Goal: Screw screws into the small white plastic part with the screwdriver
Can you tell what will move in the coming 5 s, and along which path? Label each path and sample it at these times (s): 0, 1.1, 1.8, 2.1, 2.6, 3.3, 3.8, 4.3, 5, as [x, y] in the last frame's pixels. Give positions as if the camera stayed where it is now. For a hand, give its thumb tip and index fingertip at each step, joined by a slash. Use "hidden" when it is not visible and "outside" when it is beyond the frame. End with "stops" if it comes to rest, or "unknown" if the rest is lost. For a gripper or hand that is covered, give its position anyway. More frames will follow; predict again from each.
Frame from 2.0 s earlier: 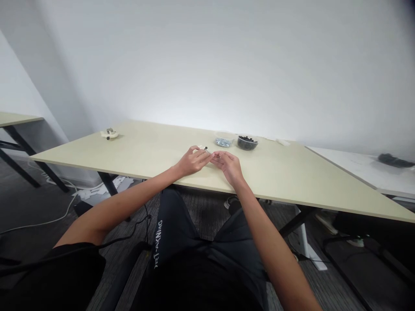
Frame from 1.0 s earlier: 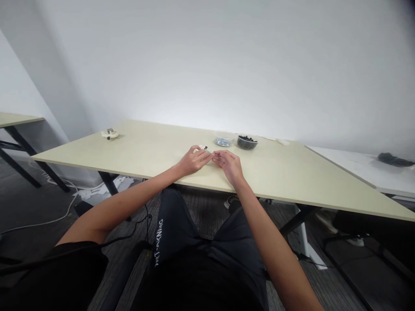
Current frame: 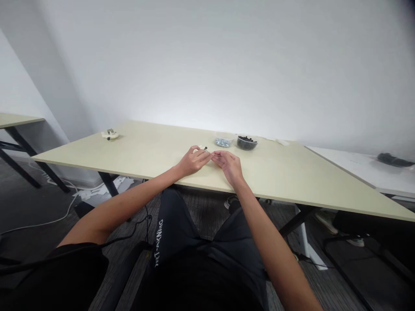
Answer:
left hand: [206, 160]/[215, 158] [189, 143]/[188, 144] [189, 144]/[188, 145] stops

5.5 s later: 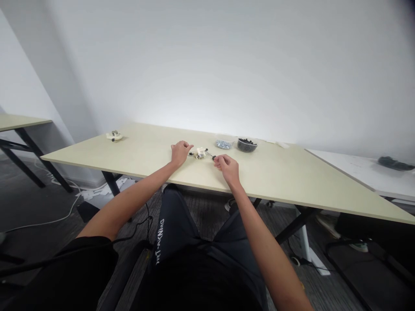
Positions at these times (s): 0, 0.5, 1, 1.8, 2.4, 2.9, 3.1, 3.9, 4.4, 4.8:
right hand: [220, 158]/[215, 161] [220, 158]/[216, 161] [221, 158]/[216, 161] [220, 158]/[215, 161] [220, 159]/[215, 161] [229, 152]/[225, 155] [220, 156]/[221, 154] [225, 162]/[226, 162] stops

